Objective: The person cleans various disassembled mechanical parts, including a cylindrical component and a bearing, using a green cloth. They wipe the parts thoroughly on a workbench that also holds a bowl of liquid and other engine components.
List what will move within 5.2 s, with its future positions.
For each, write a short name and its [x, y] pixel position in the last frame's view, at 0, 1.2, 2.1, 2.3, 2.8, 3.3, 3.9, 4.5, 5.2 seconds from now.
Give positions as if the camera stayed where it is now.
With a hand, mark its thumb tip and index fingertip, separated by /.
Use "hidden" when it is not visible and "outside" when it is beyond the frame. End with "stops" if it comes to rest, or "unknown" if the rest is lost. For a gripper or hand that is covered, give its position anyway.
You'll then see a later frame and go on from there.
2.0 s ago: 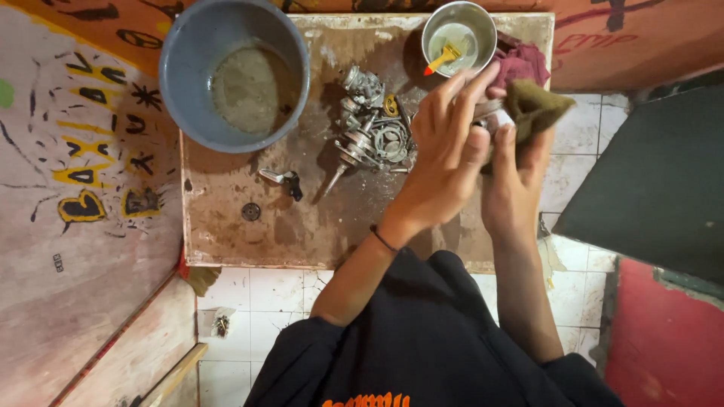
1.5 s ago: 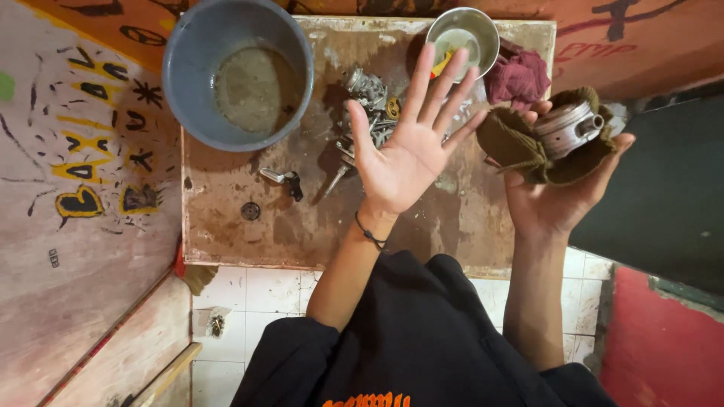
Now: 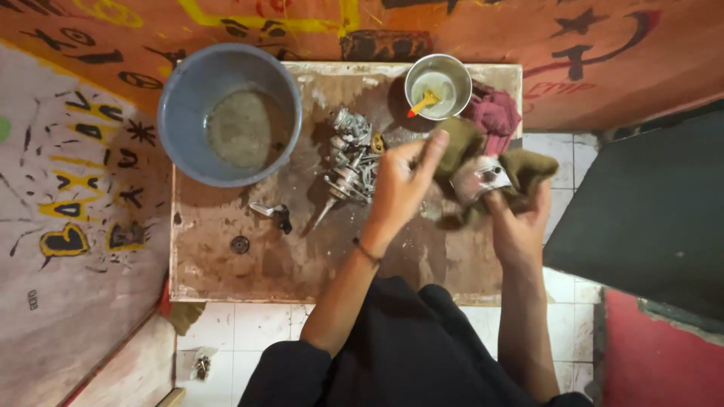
olive green cloth: [515, 170] [469, 184] [438, 187] [447, 183] [450, 167] [462, 192] [460, 214] [426, 218] [412, 202]
silver metal piston: [480, 179] [499, 165] [456, 169] [477, 166] [474, 165] [482, 171] [470, 165] [401, 194] [403, 191]
left hand: [437, 139]/[436, 152] [440, 201]/[456, 178] [481, 184]/[466, 135] [459, 214]/[433, 124] [413, 159]/[421, 126] [470, 193]/[474, 144] [428, 196]/[424, 173] [420, 203]/[415, 176] [398, 206]/[414, 202]
right hand: [488, 190]/[507, 156] [484, 175]/[476, 165] [455, 181]/[472, 166] [480, 180]/[481, 152] [481, 175]/[484, 150] [473, 184]/[475, 166] [471, 183]/[454, 174] [424, 204]/[419, 200] [403, 222]/[411, 197]

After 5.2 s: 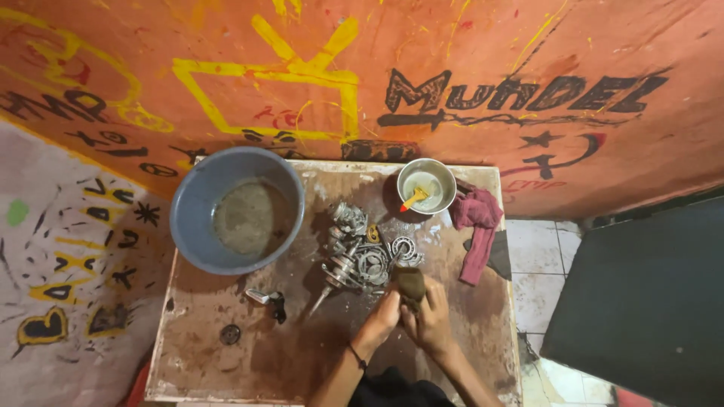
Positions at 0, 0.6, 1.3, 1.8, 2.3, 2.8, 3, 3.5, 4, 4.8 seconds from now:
olive green cloth: [408, 285] [415, 266] [420, 290] [423, 322] [434, 279] [445, 324] [445, 343] [489, 301] [515, 291] [458, 299]
silver metal piston: [400, 274] [401, 272] [394, 253] [402, 259] [396, 257] [423, 269] [442, 282] [385, 247] [410, 260] [425, 269]
left hand: [394, 288]/[409, 284] [407, 275]/[394, 261] [398, 256]/[401, 238] [386, 242]/[404, 244] [365, 233]/[393, 234] [407, 248]/[432, 256] [433, 264]/[448, 262] [367, 219]/[395, 231] [388, 223]/[422, 246] [401, 238]/[440, 265]
right hand: [401, 304]/[407, 280] [424, 257]/[405, 258] [429, 292]/[422, 282] [439, 303]/[429, 292] [427, 300]/[428, 299] [460, 295]/[446, 284] [461, 295]/[446, 280] [535, 328]/[521, 295] [550, 317]/[545, 278] [444, 318]/[444, 300]

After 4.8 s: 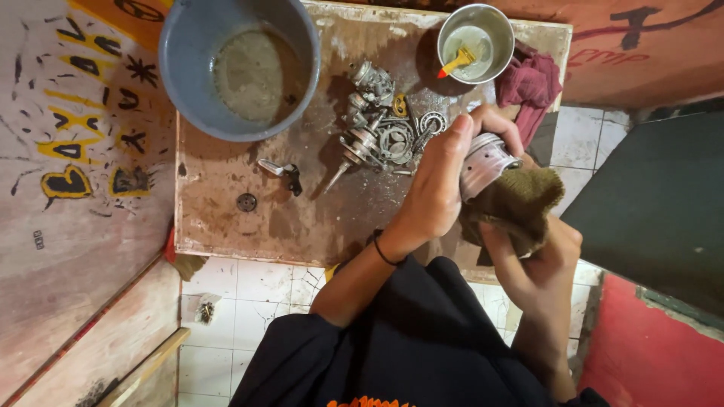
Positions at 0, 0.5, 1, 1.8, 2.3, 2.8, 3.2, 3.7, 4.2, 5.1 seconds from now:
olive green cloth: [515, 203] [502, 236] [504, 248] [514, 228] [527, 224] [510, 190] [484, 198] [452, 191] [491, 188] [490, 201]
silver metal piston: [485, 165] [461, 147] [502, 183] [471, 154] [484, 161] [478, 164] [477, 167] [444, 179] [479, 147] [469, 143]
left hand: [460, 117]/[506, 160] [405, 95]/[466, 121] [470, 154]/[517, 156] [421, 100]/[482, 134] [435, 107]/[493, 138] [465, 140]/[499, 142] [465, 127]/[483, 151] [448, 154]/[446, 162] [506, 153]/[500, 108] [455, 113]/[480, 131]
right hand: [491, 224]/[496, 203] [506, 251]/[516, 224] [531, 222]/[525, 191] [506, 242]/[509, 219] [528, 240]/[541, 201] [502, 209]/[506, 208] [472, 213]/[480, 180] [431, 210]/[450, 209] [481, 182]/[485, 157] [477, 212]/[478, 172]

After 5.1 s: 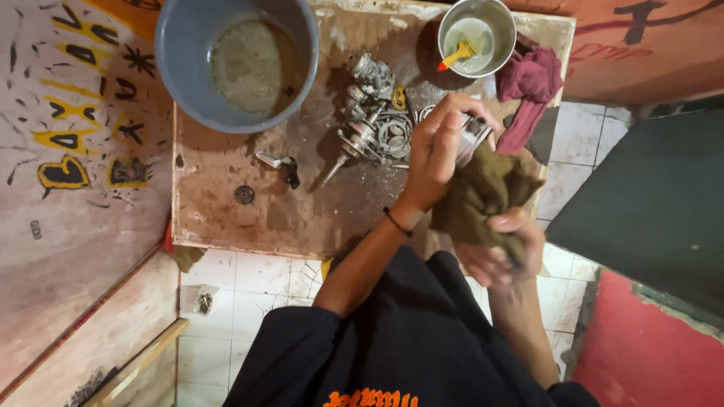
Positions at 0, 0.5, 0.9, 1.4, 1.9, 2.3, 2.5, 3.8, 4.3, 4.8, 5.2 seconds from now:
olive green cloth: [489, 198] [494, 209] [535, 187] [500, 188] [532, 192] [446, 208] [460, 211] [497, 215] [488, 210] stops
silver metal piston: [469, 138] [451, 132] [464, 145] [471, 144] [470, 159] [349, 175] [328, 178] [260, 177] stops
left hand: [456, 108]/[482, 126] [432, 98]/[467, 114] [427, 114]/[474, 121] [446, 141]/[478, 117] [444, 154]/[474, 119] [387, 125]/[393, 135] [327, 166]/[320, 168] [445, 118]/[438, 99] [432, 111]/[438, 95] [436, 124]/[438, 86] [439, 123]/[433, 82]
right hand: [476, 209]/[478, 168] [485, 235]/[488, 198] [509, 224]/[524, 192] [455, 224]/[490, 186] [529, 207]/[525, 188] [465, 207]/[448, 208] [469, 212]/[456, 225] [522, 227]/[505, 228] [510, 221]/[497, 223] stops

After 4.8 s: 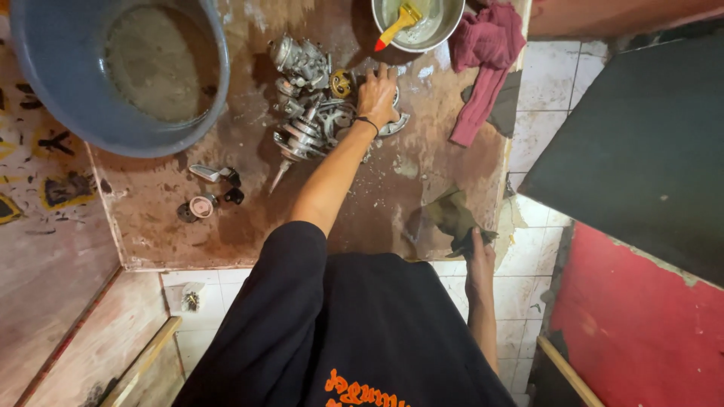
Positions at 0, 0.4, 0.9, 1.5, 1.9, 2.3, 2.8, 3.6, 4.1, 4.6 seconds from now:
olive green cloth: [452, 220] [452, 220] [449, 220] [452, 215] [453, 217] [453, 217] [462, 185] [281, 194] [347, 194] [519, 269]
steel ball bearing: [391, 92] [391, 92] [391, 92] [391, 92] [397, 82] [391, 84] [378, 125] hidden hidden [347, 164]
left hand: [394, 116]/[390, 69] [395, 117]/[383, 66] [386, 101]/[388, 90] [400, 104]/[395, 80] [405, 101]/[397, 81] [396, 94]/[397, 82] [315, 103]/[378, 103] [209, 170]/[288, 146] [290, 160]/[384, 108] [222, 149]/[315, 143]
right hand: [478, 230]/[465, 226] [479, 232]/[467, 230] [472, 230]/[461, 229] [475, 230]/[465, 227] [478, 231]/[468, 229] [479, 233]/[467, 231] [495, 217]/[497, 187] [289, 262]/[285, 192] [352, 249]/[348, 187] [625, 340]/[573, 226]

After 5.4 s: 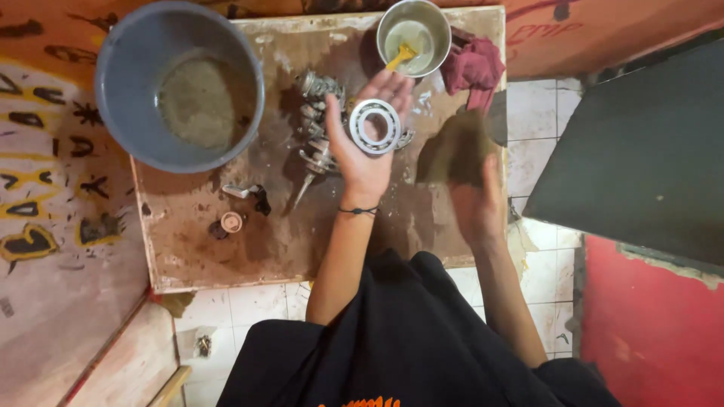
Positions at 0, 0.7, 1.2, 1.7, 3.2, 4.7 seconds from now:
olive green cloth: [456, 149] [445, 118] [429, 135] [411, 173] [433, 166] [419, 191]
steel ball bearing: [374, 127] [403, 132] [384, 137] [374, 135] [389, 142] [354, 140]
left hand: [326, 95]/[387, 72] [346, 94]/[427, 74] [320, 106]/[402, 73] [302, 99]/[390, 62] [364, 91]/[444, 83] [311, 121]/[375, 115]
right hand: [483, 161]/[457, 138] [418, 158]/[415, 129] [402, 174]/[404, 134] [389, 206]/[389, 158] [417, 173]/[427, 134] [395, 217]/[394, 188]

